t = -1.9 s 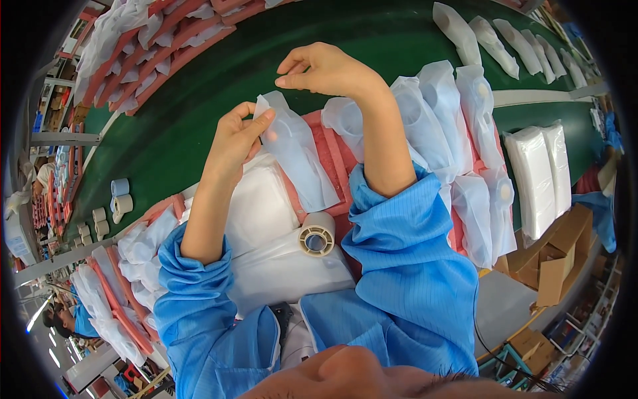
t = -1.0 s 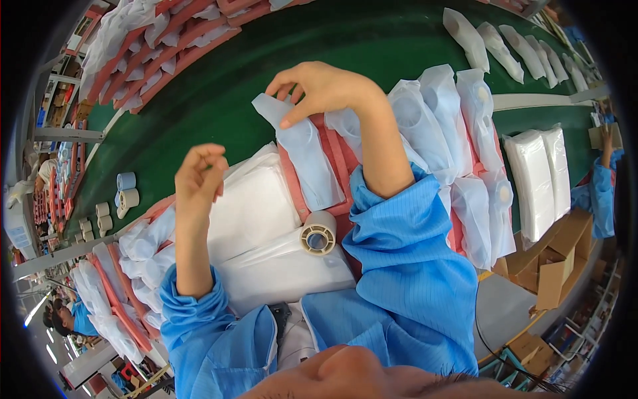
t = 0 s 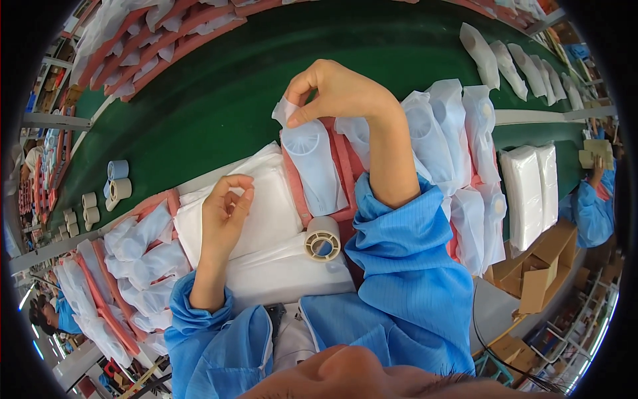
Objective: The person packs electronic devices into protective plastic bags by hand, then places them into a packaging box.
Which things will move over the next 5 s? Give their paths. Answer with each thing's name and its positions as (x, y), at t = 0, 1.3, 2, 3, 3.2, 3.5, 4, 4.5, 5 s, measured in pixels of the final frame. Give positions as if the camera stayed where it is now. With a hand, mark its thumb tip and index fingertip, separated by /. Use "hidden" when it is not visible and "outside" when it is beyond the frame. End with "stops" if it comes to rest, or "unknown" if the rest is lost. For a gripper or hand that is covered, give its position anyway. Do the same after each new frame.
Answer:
blue handheld fan in translucent bag: (311, 162) (324, 162) (324, 168) (323, 163) (321, 162) (321, 163) (320, 161) (320, 176) (300, 125)
left hand: (251, 193)/(248, 180) (315, 164)/(319, 159) (313, 134)/(309, 132) (224, 84)/(228, 100) (212, 88)/(217, 101) (223, 88)/(231, 102) (473, 109)/(453, 112) (580, 122)/(567, 126) (540, 183)/(530, 180)
right hand: (291, 125)/(298, 115) (326, 124)/(327, 115) (339, 136)/(326, 118) (339, 133)/(326, 117) (339, 133)/(327, 117) (339, 131)/(333, 119) (339, 115)/(341, 108) (329, 102)/(338, 98) (328, 129)/(328, 117)

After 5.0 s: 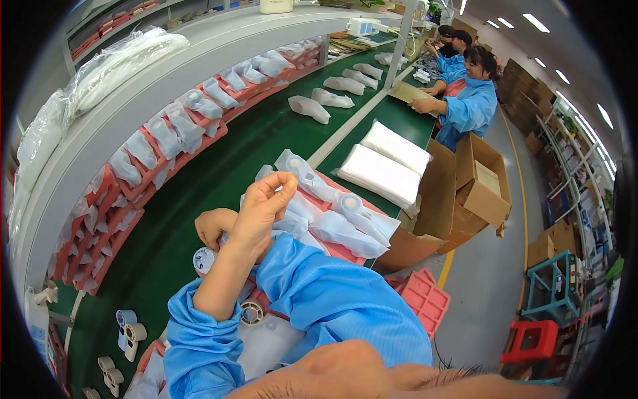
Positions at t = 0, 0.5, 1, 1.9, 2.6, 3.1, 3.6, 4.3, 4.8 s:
blue handheld fan in translucent bag: (205, 262) (208, 258) (239, 284) (229, 273) (225, 273) (223, 269) (212, 269) (184, 304) (184, 304)
cream handheld fan: (134, 339) (134, 339) (134, 339) (134, 339) (134, 339) (134, 339) (134, 339) (134, 331) (153, 313)
left hand: (293, 180)/(297, 183) (282, 182)/(286, 186) (247, 176)/(251, 180) (151, 238)/(139, 226) (199, 279)/(191, 265) (180, 262)/(178, 260) (188, 310)/(185, 307) (166, 317)/(150, 313) (168, 321)/(154, 311)
right hand: (218, 254)/(214, 247) (218, 249)/(214, 244) (215, 247)/(213, 242) (219, 248)/(215, 244) (200, 218)/(195, 202) (199, 224)/(194, 209) (185, 246)/(188, 239) (182, 253)/(179, 239) (182, 283)/(165, 270)

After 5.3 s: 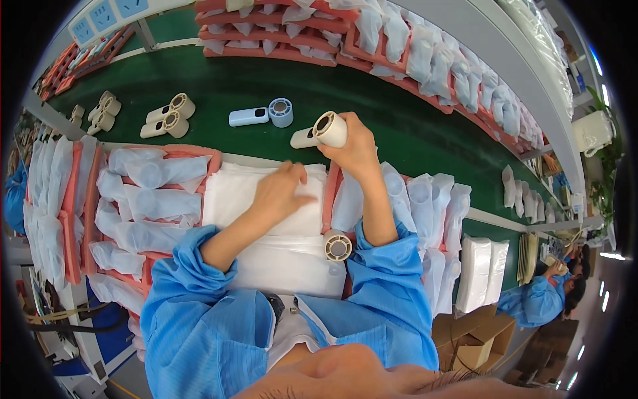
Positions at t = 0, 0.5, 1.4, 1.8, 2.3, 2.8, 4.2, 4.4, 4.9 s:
cream handheld fan: (319, 133) (346, 126) (266, 157) (265, 158) (285, 144) (260, 156) (343, 111) (385, 98) (427, 140)
blue handheld fan: (262, 115) (262, 115) (262, 115) (262, 115) (262, 115) (262, 115) (262, 115) (262, 115) (342, 138)
translucent plastic bag: hidden (271, 192) (244, 142) (266, 147) (284, 143) (267, 156) (341, 108) (385, 98) (427, 140)
left hand: (307, 190)/(299, 176) (311, 209)/(304, 202) (254, 147)/(260, 148) (279, 176)/(280, 162) (295, 185)/(296, 156) (279, 190)/(267, 150) (295, 106)/(285, 91) (307, 115)/(298, 92) (325, 166)/(318, 136)
right hand: (320, 146)/(335, 120) (351, 143)/(371, 116) (294, 179)/(289, 134) (287, 177)/(286, 126) (296, 163)/(305, 118) (287, 188)/(285, 148) (335, 144)/(348, 130) (374, 128)/(392, 120) (345, 150)/(353, 116)

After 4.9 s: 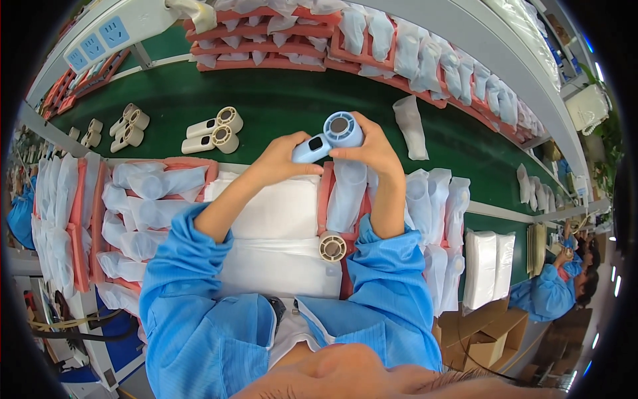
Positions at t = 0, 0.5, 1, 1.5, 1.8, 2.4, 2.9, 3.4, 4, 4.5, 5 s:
blue handheld fan: (327, 140) (331, 145) (327, 167) (278, 169) (281, 155) (283, 257) (260, 210) (243, 245) (194, 277) (194, 277) hidden
cream handheld fan: (210, 142) (210, 142) (210, 142) (210, 142) (210, 142) (210, 142) (210, 142) (210, 142) (210, 142) (210, 142) (293, 149)
translucent plastic bag: hidden (263, 199) (293, 187) (268, 157) (281, 149) (309, 245) (268, 202) (248, 241) (194, 277) (194, 277) hidden
left hand: (317, 171)/(308, 141) (303, 213)/(297, 205) (290, 173)/(286, 174) (244, 151)/(254, 153) (282, 180)/(284, 166) (276, 281)/(273, 262) (259, 249)/(228, 231) (227, 271)/(199, 244) (153, 248)/(125, 237) (242, 166)/(242, 140) (277, 166)/(281, 148)
right hand: (335, 153)/(340, 118) (341, 160)/(350, 124) (342, 186)/(348, 138) (287, 178)/(270, 135) (288, 171)/(279, 128) (274, 266)/(244, 226) (264, 226)/(259, 205) (259, 285)/(243, 263) (316, 170)/(306, 143) (330, 136)/(330, 123) (298, 163)/(299, 130)

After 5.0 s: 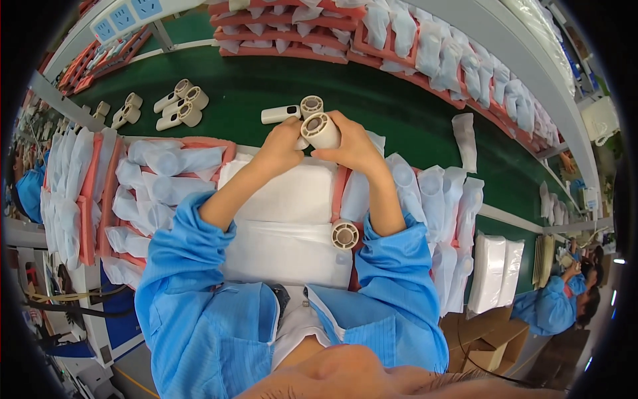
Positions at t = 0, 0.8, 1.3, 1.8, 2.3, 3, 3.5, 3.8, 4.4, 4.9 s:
cream handheld fan: (316, 133) (376, 152) (305, 146) (311, 130) (307, 125) (338, 91) (446, 137) stops
cream handheld fan: (293, 111) (293, 111) (293, 111) (293, 111) (293, 111) (293, 111) (346, 117) (357, 119) (371, 152) (322, 136)
translucent plastic bag: hidden (297, 189) (277, 129) (283, 134) (305, 125) (335, 90) (446, 137) stops
translucent plastic bag: hidden hidden hidden hidden hidden hidden hidden hidden (296, 186) (301, 114)
left hand: (297, 153)/(303, 135) (310, 177)/(305, 178) (305, 133)/(305, 135) (341, 161)/(346, 130) (313, 164)/(302, 115) (318, 91)/(311, 87) (332, 142)/(330, 121) (321, 181)/(314, 161) (305, 173)/(301, 174) (294, 119)/(299, 119)
right hand: (319, 150)/(323, 117) (393, 168)/(399, 126) (318, 161)/(317, 107) (331, 142)/(360, 102) (325, 154)/(329, 120) (353, 128)/(367, 111) (363, 126)/(379, 105) (357, 133)/(371, 106) (389, 167)/(390, 128) (321, 159)/(319, 111)

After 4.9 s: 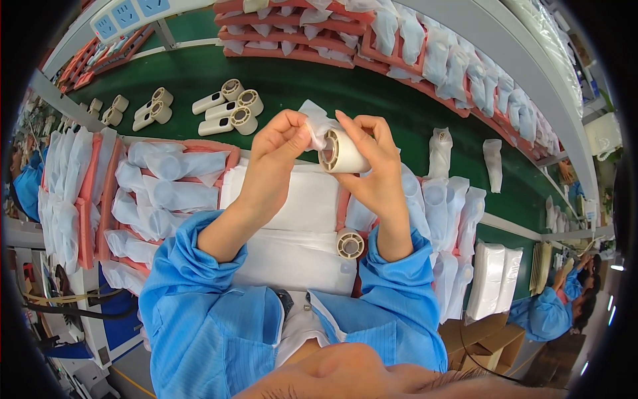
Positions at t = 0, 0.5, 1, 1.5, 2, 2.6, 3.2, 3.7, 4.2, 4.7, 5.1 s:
cream handheld fan: (337, 148) (363, 135) (314, 136) (344, 127) (336, 130) (453, 148) stops
cream handheld fan: (228, 123) (228, 123) (228, 123) (228, 123) (228, 123) (307, 133) (394, 130) (360, 166) (417, 158) (363, 182) (356, 156)
translucent plastic bag: (316, 125) (360, 131) (314, 136) (344, 127) (338, 135) (453, 148) stops
translucent plastic bag: hidden hidden hidden hidden hidden hidden (284, 192) (310, 177) (305, 182) (304, 190) (323, 153)
left hand: (309, 130)/(314, 130) (345, 173)/(348, 126) (326, 162)/(326, 111) (335, 157)/(322, 124) (306, 98)/(298, 94) (313, 150)/(300, 115) (326, 206)/(317, 197) (317, 158)/(311, 162) (319, 147)/(312, 147) (319, 144)/(314, 147) (319, 138)/(314, 142)
right hand: (332, 170)/(334, 122) (343, 150)/(370, 113) (308, 175)/(344, 130) (349, 146)/(364, 129) (341, 155)/(349, 138) (333, 145)/(342, 110) (395, 143)/(418, 117) (369, 186)/(375, 138) (424, 191)/(452, 145) (373, 203)/(379, 162) (358, 177)/(370, 134)

